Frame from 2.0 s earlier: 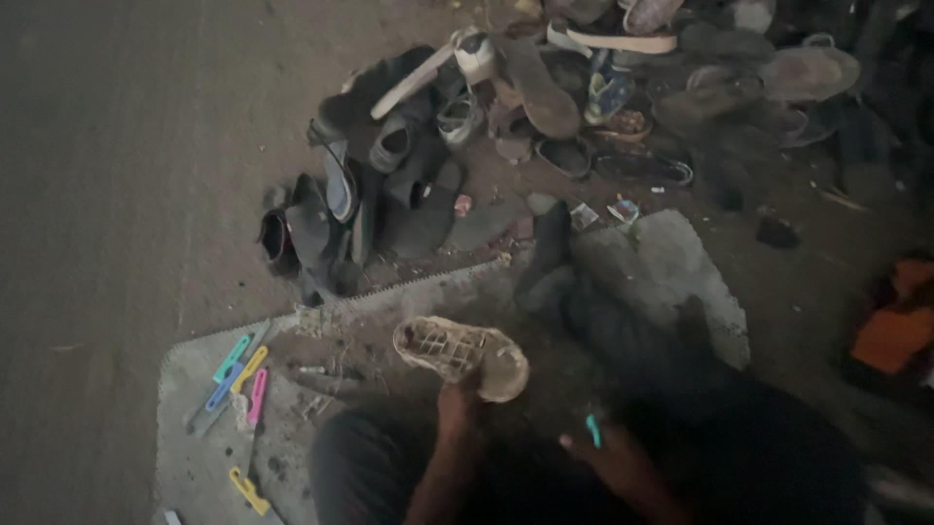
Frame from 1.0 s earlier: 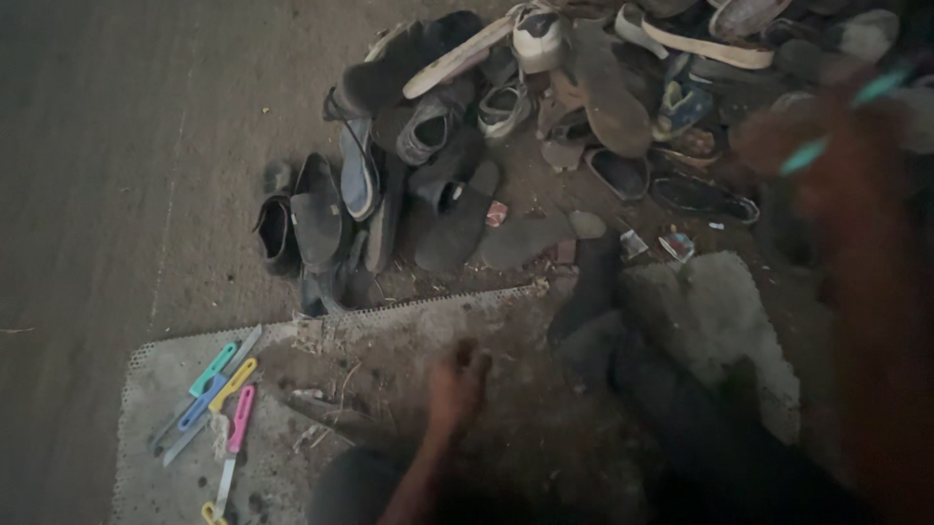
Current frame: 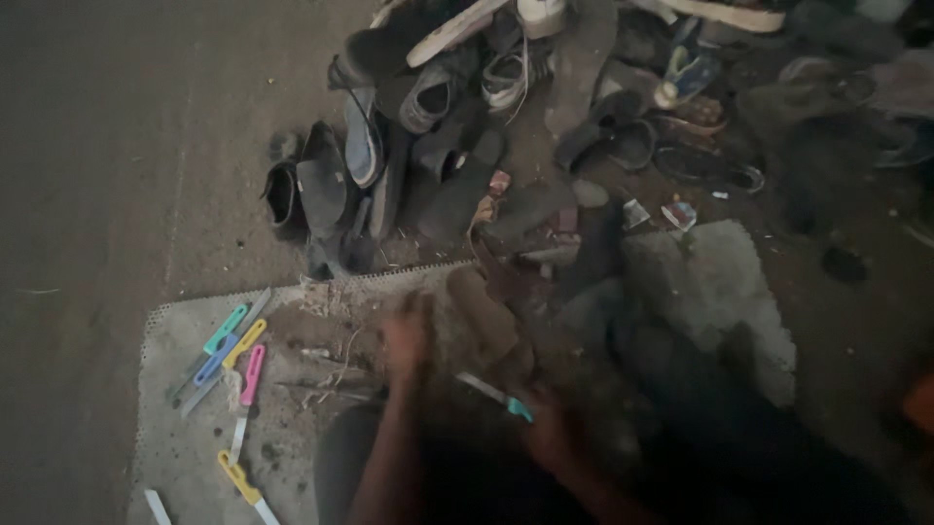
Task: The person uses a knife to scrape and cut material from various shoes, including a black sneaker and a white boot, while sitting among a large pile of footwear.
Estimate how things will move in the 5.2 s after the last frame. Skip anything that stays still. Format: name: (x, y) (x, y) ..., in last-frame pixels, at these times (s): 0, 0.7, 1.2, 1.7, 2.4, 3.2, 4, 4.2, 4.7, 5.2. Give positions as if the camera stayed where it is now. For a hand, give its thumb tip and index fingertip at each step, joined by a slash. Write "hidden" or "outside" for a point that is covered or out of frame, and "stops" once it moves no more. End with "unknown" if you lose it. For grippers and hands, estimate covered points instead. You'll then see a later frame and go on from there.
teal-handled knife: (509, 403) (578, 406) (555, 429) (556, 350) (537, 368) (531, 359) (524, 424) (584, 390) (588, 373) (634, 368)
brown sandal: (489, 314) (491, 311) (512, 308) (505, 312) (512, 323) (506, 363) (517, 355) (517, 355) (512, 328) (546, 279)
left hand: (428, 306)/(420, 304) (504, 377)/(494, 327) (504, 356)/(501, 342) (516, 350)/(508, 327) (501, 348)/(501, 341) (428, 315)/(443, 337) (399, 330)/(422, 339) (387, 313)/(400, 320) (493, 365)/(482, 355) (462, 259)/(455, 263)
right hand: (515, 412)/(517, 395) (578, 425)/(577, 442) (570, 448)/(566, 439) (567, 356)/(564, 344) (548, 381)/(544, 370) (536, 368)/(532, 355) (547, 428)/(540, 424) (596, 408)/(588, 399) (604, 392)/(600, 377) (643, 385)/(637, 368)

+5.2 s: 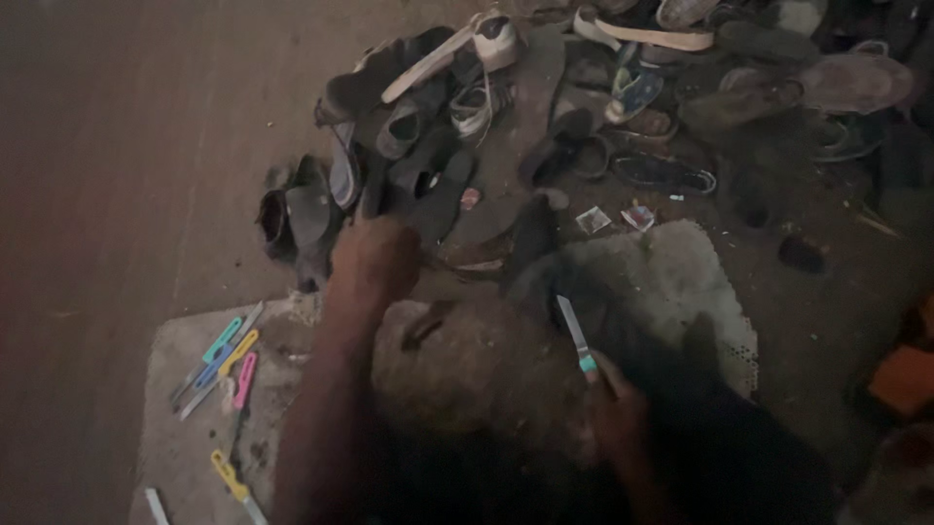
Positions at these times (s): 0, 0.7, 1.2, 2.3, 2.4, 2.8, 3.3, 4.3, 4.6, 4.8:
teal-handled knife: (584, 357) (575, 358) (541, 381) (529, 401) (551, 408) (550, 391) (544, 379) (547, 374) (550, 376) (576, 380)
brown sandal: (464, 262) (471, 294) (491, 326) (501, 341) (506, 342) (506, 342) (506, 342) (507, 341) (508, 353) (514, 402)
left hand: (407, 256)/(402, 261) (461, 312)/(441, 300) (481, 327)/(475, 308) (475, 380)/(472, 362) (470, 407)/(454, 386) (479, 436)/(462, 402) (682, 408)/(668, 385) (508, 352)/(491, 343) (512, 401)/(507, 391) (429, 371)/(425, 354)
right hand: (590, 372)/(589, 358) (588, 378)/(586, 368) (551, 395)/(549, 378) (536, 412)/(534, 406) (562, 418)/(559, 407) (558, 403)/(556, 382) (552, 391)/(555, 379) (532, 377)/(541, 364) (532, 384)/(544, 373) (564, 398)/(564, 393)

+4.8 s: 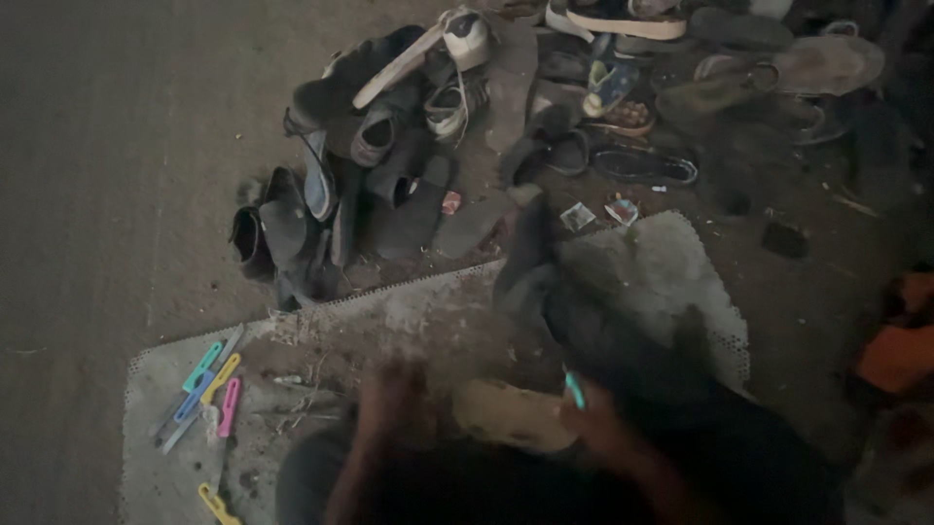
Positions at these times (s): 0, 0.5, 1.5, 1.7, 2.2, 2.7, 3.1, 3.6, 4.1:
teal-handled knife: (574, 388) (625, 153) (517, 192) (555, 116) (494, 212) (454, 202) (437, 228) (500, 374) (533, 402)
long grey-brown slipper: (511, 88) (511, 88) (511, 88) (511, 88) (436, 157) (455, 186) (474, 180) (468, 305) (485, 340)
grey sandal with pale straps: (531, 147) (531, 147) (394, 325) (402, 316) (401, 321) (387, 320) (394, 327) (391, 329) (385, 348)
black sneaker: (569, 150) (569, 150) (376, 179) (370, 249) stops
white boot: hidden (540, 105) (540, 105) (540, 105) (457, 189) (427, 294) stops
left hand: (425, 387)/(419, 370) (453, 348)/(439, 336) (407, 313)/(395, 315) (435, 317)/(414, 312) (398, 312)/(382, 309) (371, 308)/(353, 309) (375, 305)/(366, 315) (381, 302)/(377, 306) (480, 368)/(468, 364)
right hand: (563, 407)/(563, 401) (612, 150)/(610, 162) (508, 201)/(523, 190) (546, 127)/(557, 117) (492, 229)/(513, 223) (465, 219)/(463, 198) (450, 225)/(439, 213) (497, 352)/(493, 341) (537, 420)/(529, 404)

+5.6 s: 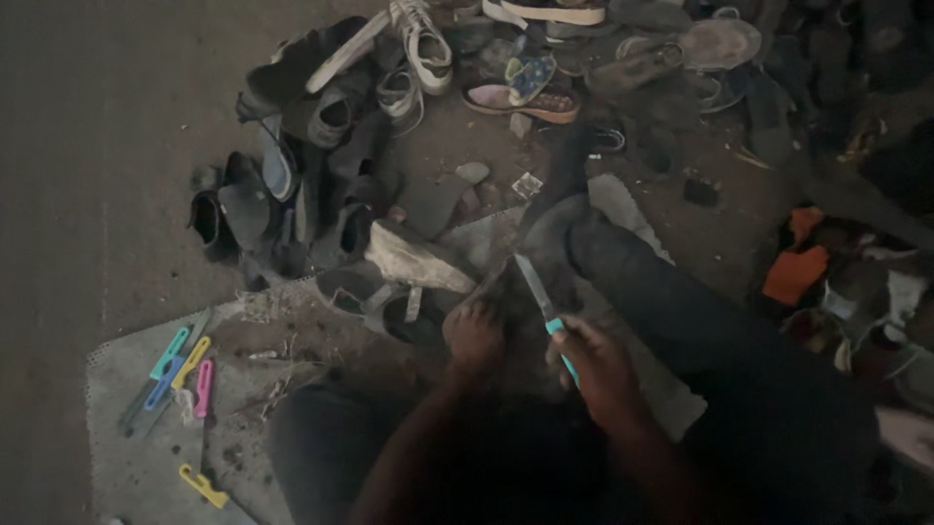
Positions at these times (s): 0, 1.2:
left hand: (502, 337)/(496, 327) (511, 314)/(509, 300)
right hand: (559, 333)/(548, 326) (540, 318)/(543, 311)

